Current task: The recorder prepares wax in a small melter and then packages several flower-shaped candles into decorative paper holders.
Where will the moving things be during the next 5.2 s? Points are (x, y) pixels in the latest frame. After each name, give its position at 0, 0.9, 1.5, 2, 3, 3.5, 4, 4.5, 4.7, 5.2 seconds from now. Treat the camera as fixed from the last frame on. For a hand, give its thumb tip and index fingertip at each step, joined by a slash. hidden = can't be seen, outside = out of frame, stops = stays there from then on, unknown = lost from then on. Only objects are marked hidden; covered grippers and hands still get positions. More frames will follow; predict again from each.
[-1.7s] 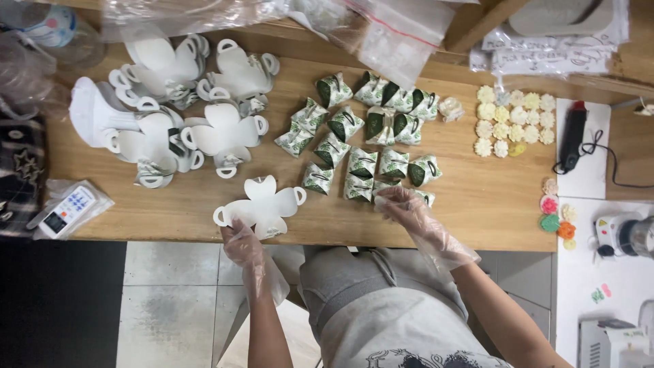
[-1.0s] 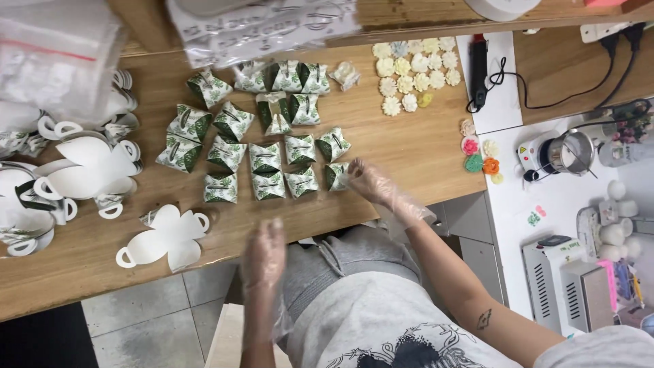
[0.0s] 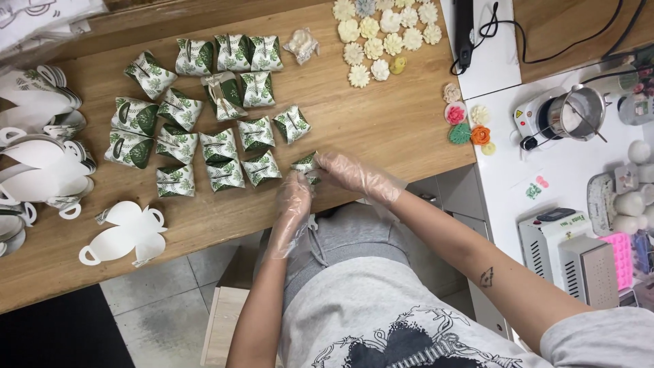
green leaf-print paper holder: (306, 168) (309, 170) (299, 158) (312, 162) (311, 162) (318, 163) (314, 167) (316, 157) (317, 158) (319, 153)
left hand: (302, 173)/(302, 180) (301, 170)/(300, 174) (315, 172)/(312, 163) (318, 174)/(293, 157) (306, 180)/(298, 169) (313, 184)/(316, 173) (301, 196)/(300, 190) (317, 169)/(315, 171) (312, 167)/(311, 170) (318, 166)/(316, 165)
right hand: (317, 169)/(324, 172) (323, 176)/(322, 172) (321, 181)/(312, 158) (329, 186)/(323, 178) (330, 172)/(303, 160) (327, 177)/(316, 173) (332, 165)/(325, 160) stops

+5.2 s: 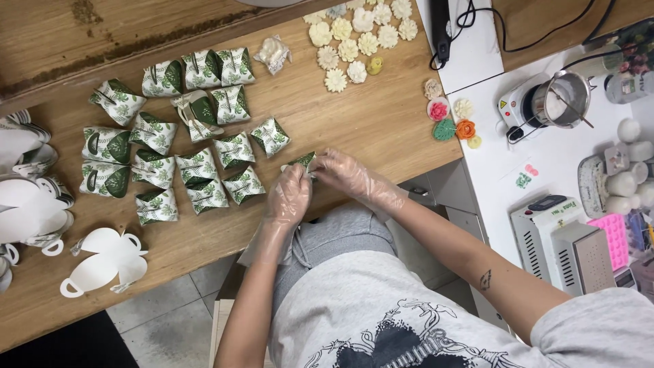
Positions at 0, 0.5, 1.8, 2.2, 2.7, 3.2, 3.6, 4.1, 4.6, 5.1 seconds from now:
green leaf-print paper holder: (304, 164) (310, 168) (315, 173) (318, 172) (316, 172) (316, 171) (314, 171) (314, 173) (317, 172) (293, 188)
wrapped orange flower candle: hidden hidden (316, 173) (348, 143) (360, 118) (351, 110) (375, 117) (378, 135) (344, 104) (291, 86)
left hand: (304, 175)/(303, 174) (299, 171)/(297, 169) (321, 198)/(296, 145) (318, 200)/(293, 149) (318, 200)/(291, 151) (320, 200)/(290, 151) (317, 199)/(286, 153) (320, 199)/(289, 153) (304, 193)/(295, 165) (286, 224)/(267, 201)
right hand: (316, 176)/(311, 167) (330, 172)/(332, 158) (324, 182)/(318, 153) (341, 157)/(345, 138) (353, 129)/(363, 110) (347, 123)/(351, 113) (363, 142)/(377, 108) (376, 165)/(390, 119) (337, 120)/(341, 112) (302, 104)/(309, 84)

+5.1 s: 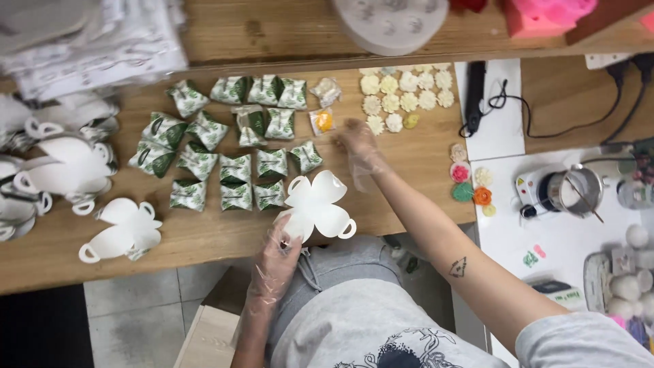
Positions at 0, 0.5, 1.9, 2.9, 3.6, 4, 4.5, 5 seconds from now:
green leaf-print paper holder: (315, 206) (69, 219) (133, 221) stops
green leaf-print paper holder: (306, 156) (306, 156) (306, 156) (333, 174) (326, 183) stops
left hand: (300, 239)/(288, 213) (99, 256)/(69, 246) (144, 230)/(137, 222) (346, 191)/(323, 180) (330, 193)/(321, 182) (332, 201)/(322, 190) (332, 195)/(326, 205) (331, 180)/(326, 185)
right hand: (337, 136)/(346, 121) (350, 155)/(360, 136) (319, 167)/(331, 156) (347, 186)/(350, 185) (340, 194)/(337, 187) (338, 201)/(342, 199) (346, 196)/(344, 195) (341, 190)/(339, 169)

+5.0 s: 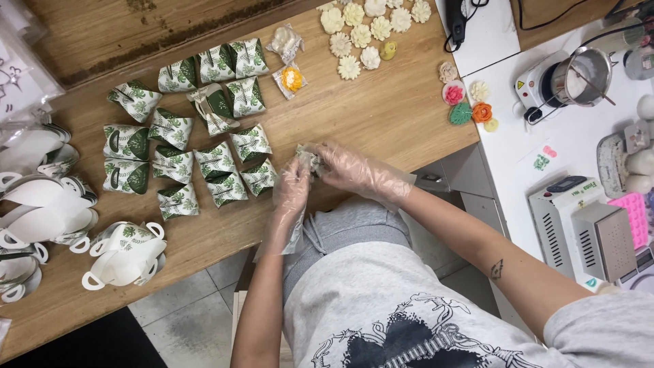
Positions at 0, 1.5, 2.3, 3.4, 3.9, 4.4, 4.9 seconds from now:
green leaf-print paper holder: (310, 160) (313, 155) (314, 155) (316, 152) (318, 146) (317, 150) (312, 160)
left hand: (307, 158)/(305, 163) (313, 170)/(312, 172) (316, 165)/(314, 176) (316, 165)/(314, 172) (314, 158)/(312, 164) (316, 167)/(298, 152) (341, 180)/(289, 142)
right hand: (319, 168)/(309, 147) (324, 160)/(323, 158) (328, 162)/(326, 160) (336, 158)/(331, 158) (325, 172)/(307, 147) (343, 139)/(338, 132) (329, 175)/(309, 141)

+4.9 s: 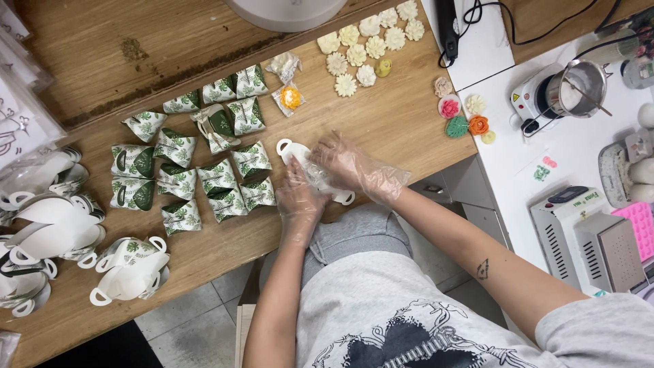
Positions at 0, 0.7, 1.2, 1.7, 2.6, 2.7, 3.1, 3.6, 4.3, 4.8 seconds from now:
green leaf-print paper holder: (312, 172) (319, 169) (311, 192) (117, 296) (117, 271) (110, 273) (92, 286) (92, 291) (129, 264) (138, 255)
wrapped white flower candle: (318, 173) (327, 109) (302, 89) (309, 77) stops
left hand: (340, 191)/(289, 155) (334, 193)/(303, 163) (316, 207)/(289, 181) (132, 299)/(109, 285) (146, 264)/(129, 268) (135, 274)/(122, 276) (95, 280)/(91, 284) (88, 289)/(79, 288) (153, 260)/(138, 246) (185, 267)/(143, 222)
right hand: (328, 186)/(308, 154) (321, 122)/(326, 101) (318, 101)/(315, 80) (330, 129)/(330, 99) (309, 161)/(301, 134) (309, 160)/(303, 134) (282, 171)/(272, 150) (237, 206)/(224, 193) (176, 257)/(170, 250) (190, 245)/(187, 241)

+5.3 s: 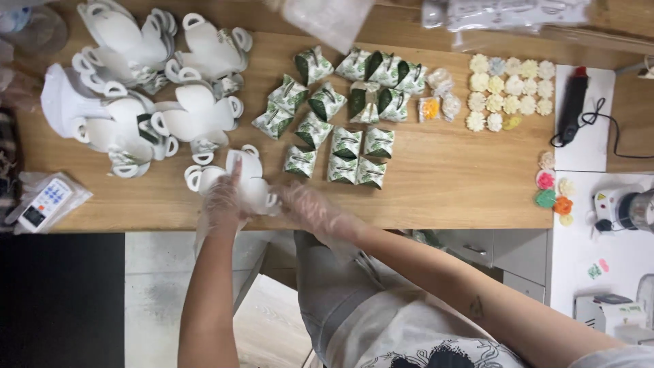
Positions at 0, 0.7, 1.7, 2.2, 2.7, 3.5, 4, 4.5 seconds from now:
green leaf-print paper holder: (241, 182) (279, 190) stops
green leaf-print paper holder: (371, 173) (376, 175) (364, 189) (376, 192) (374, 194) (371, 193) (379, 181) (378, 185)
left hand: (250, 221)/(235, 161) (285, 212)/(262, 205) (352, 196)/(348, 202) (362, 198)/(357, 199) (368, 199)/(366, 199) (369, 191)/(364, 194) (371, 190)/(345, 173) (379, 209)/(379, 209)
right hand: (281, 211)/(276, 195) (375, 181)/(381, 165) (382, 190)/(373, 183) (387, 198)/(388, 207) (387, 201)/(385, 197) (381, 205)/(378, 181) (398, 206)/(395, 198) (385, 185)/(374, 177)

